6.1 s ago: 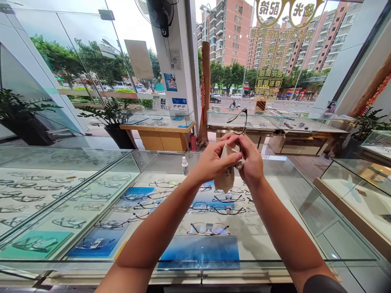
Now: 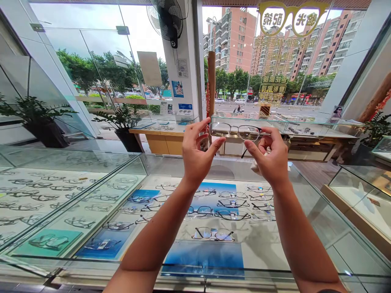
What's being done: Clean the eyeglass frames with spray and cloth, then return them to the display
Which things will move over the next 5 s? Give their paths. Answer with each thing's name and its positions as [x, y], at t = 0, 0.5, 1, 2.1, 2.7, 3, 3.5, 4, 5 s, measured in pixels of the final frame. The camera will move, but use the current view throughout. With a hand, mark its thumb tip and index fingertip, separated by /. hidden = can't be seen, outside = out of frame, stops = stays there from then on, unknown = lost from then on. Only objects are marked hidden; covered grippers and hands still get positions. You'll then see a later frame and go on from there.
thin dark-rimmed eyeglasses: [235, 133] [235, 131] [233, 131] [232, 130] [234, 132] [234, 131] [227, 134] [226, 133] [229, 135]
beige cleaning cloth: [258, 163] [258, 165] [256, 167] [257, 164] [254, 169] [253, 166] [254, 155] [248, 168] [255, 171]
left hand: [225, 139]/[212, 120] [221, 137]/[211, 122] [223, 137]/[208, 124] [220, 136]/[208, 121] [226, 141]/[207, 125] [226, 141]/[208, 124] [224, 139]/[206, 123] [222, 138]/[199, 125] [224, 142]/[205, 123]
right hand: [245, 142]/[256, 132] [248, 140]/[256, 127] [248, 140]/[254, 127] [247, 142]/[255, 125] [246, 142]/[253, 123] [245, 141]/[252, 123] [239, 145]/[251, 126] [239, 142]/[248, 125] [257, 132]/[247, 132]

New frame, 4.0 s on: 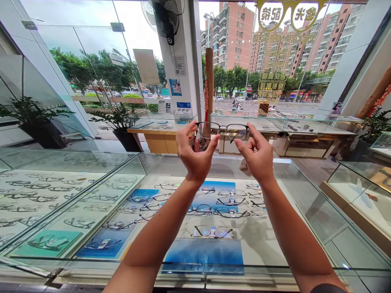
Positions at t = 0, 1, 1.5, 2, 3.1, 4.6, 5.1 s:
thin dark-rimmed eyeglasses: [223, 131] [227, 133] [226, 138] [230, 150] [235, 146] [201, 195] [203, 197]
beige cleaning cloth: [246, 166] [253, 169] [262, 167] [261, 177] [252, 173] [265, 198] [266, 200]
left hand: [219, 136]/[196, 123] [221, 140]/[202, 121] [224, 143]/[214, 122] [231, 158]/[230, 133] [233, 145]/[230, 150] [197, 196]/[199, 196] [200, 196]/[202, 197]
right hand: [237, 139]/[246, 123] [254, 129]/[244, 130] [251, 136]/[247, 137] [235, 156]/[236, 161] [235, 146]/[235, 147] [256, 169]/[255, 178] [255, 170]/[254, 178]

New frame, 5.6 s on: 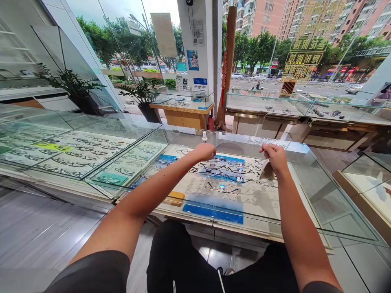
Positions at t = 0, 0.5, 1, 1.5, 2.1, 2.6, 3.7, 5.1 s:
beige cleaning cloth: [268, 171] [263, 169] [254, 173] [248, 174] [259, 167] hidden hidden hidden
dark purple-rimmed eyeglasses: [215, 158] [217, 154] [237, 149] [236, 150] [236, 146] [238, 147] [235, 146] [252, 149]
left hand: [212, 158]/[214, 157] [215, 155]/[215, 155] [237, 149]/[235, 152] [236, 152]/[234, 153] [234, 149]/[235, 151] [236, 153]/[236, 153] [234, 151]/[234, 152] [208, 142]/[205, 140]
right hand: [262, 144]/[260, 153] [260, 147]/[259, 151] [243, 153]/[244, 156] [238, 157]/[239, 159] [261, 144]/[261, 147] [243, 155]/[240, 151] [238, 157]/[239, 149] [247, 151]/[243, 154]

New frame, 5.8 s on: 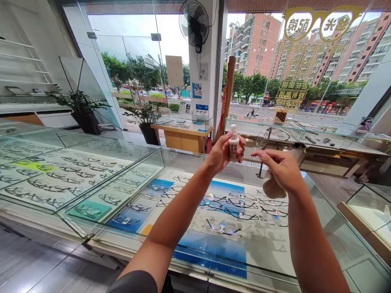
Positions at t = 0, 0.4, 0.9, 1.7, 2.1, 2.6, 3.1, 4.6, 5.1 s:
beige cleaning cloth: [273, 187] [265, 189] [262, 192] [263, 185] [263, 185] [267, 183] [269, 187] [262, 173] [266, 161]
dark purple-rimmed eyeglasses: [263, 151] [252, 156] [248, 159] [260, 150] [260, 150] [267, 147] [262, 153] [272, 146] [281, 146]
small white spray bottle: [234, 145] [228, 147] [233, 150] [237, 158] [239, 162] [236, 149] [226, 162] [221, 166] [221, 166]
left hand: [234, 129]/[243, 145] [223, 127]/[228, 156] [240, 141]/[233, 161] [248, 151]/[234, 168] [252, 157]/[237, 170] [241, 147]/[240, 159] [226, 167]/[225, 165] [266, 176]/[261, 171] [256, 157]/[254, 163]
right hand: [258, 151]/[251, 157] [250, 156]/[243, 163] [246, 158]/[238, 167] [256, 150]/[247, 156] [257, 148]/[247, 154] [263, 146]/[253, 151] [260, 148]/[250, 155] [272, 141]/[261, 143] [288, 140]/[278, 138]

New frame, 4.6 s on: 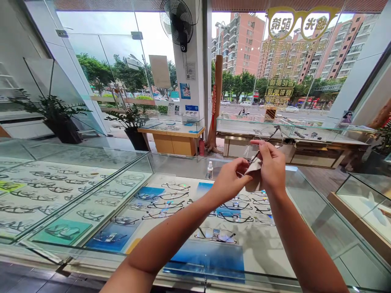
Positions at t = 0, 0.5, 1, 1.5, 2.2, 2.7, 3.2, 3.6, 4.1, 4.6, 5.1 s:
beige cleaning cloth: [254, 174] [256, 161] [217, 177] [219, 174] [224, 165] [227, 168] [229, 168] [227, 166] [228, 154] [226, 165] [224, 163]
dark purple-rimmed eyeglasses: [261, 145] [271, 144] [254, 150] [235, 165] [237, 164] [236, 165] [236, 163] [235, 161] stops
left hand: [258, 176]/[253, 171] [246, 158]/[244, 163] [226, 153]/[223, 158] [226, 145]/[222, 151] [226, 147]/[229, 149] [233, 149]/[230, 155] [234, 150]/[228, 157] [236, 154]/[231, 152] [236, 155]/[233, 149] [233, 146]/[231, 153] [238, 154]/[232, 152]
right hand: [261, 140]/[251, 142] [277, 138]/[268, 136] [254, 144]/[245, 150] [232, 164]/[226, 173] [233, 163]/[228, 172] [232, 165]/[225, 172] [233, 161]/[227, 169] [232, 163]/[228, 172] [232, 160]/[227, 166] [231, 164]/[225, 171] [233, 163]/[225, 169]

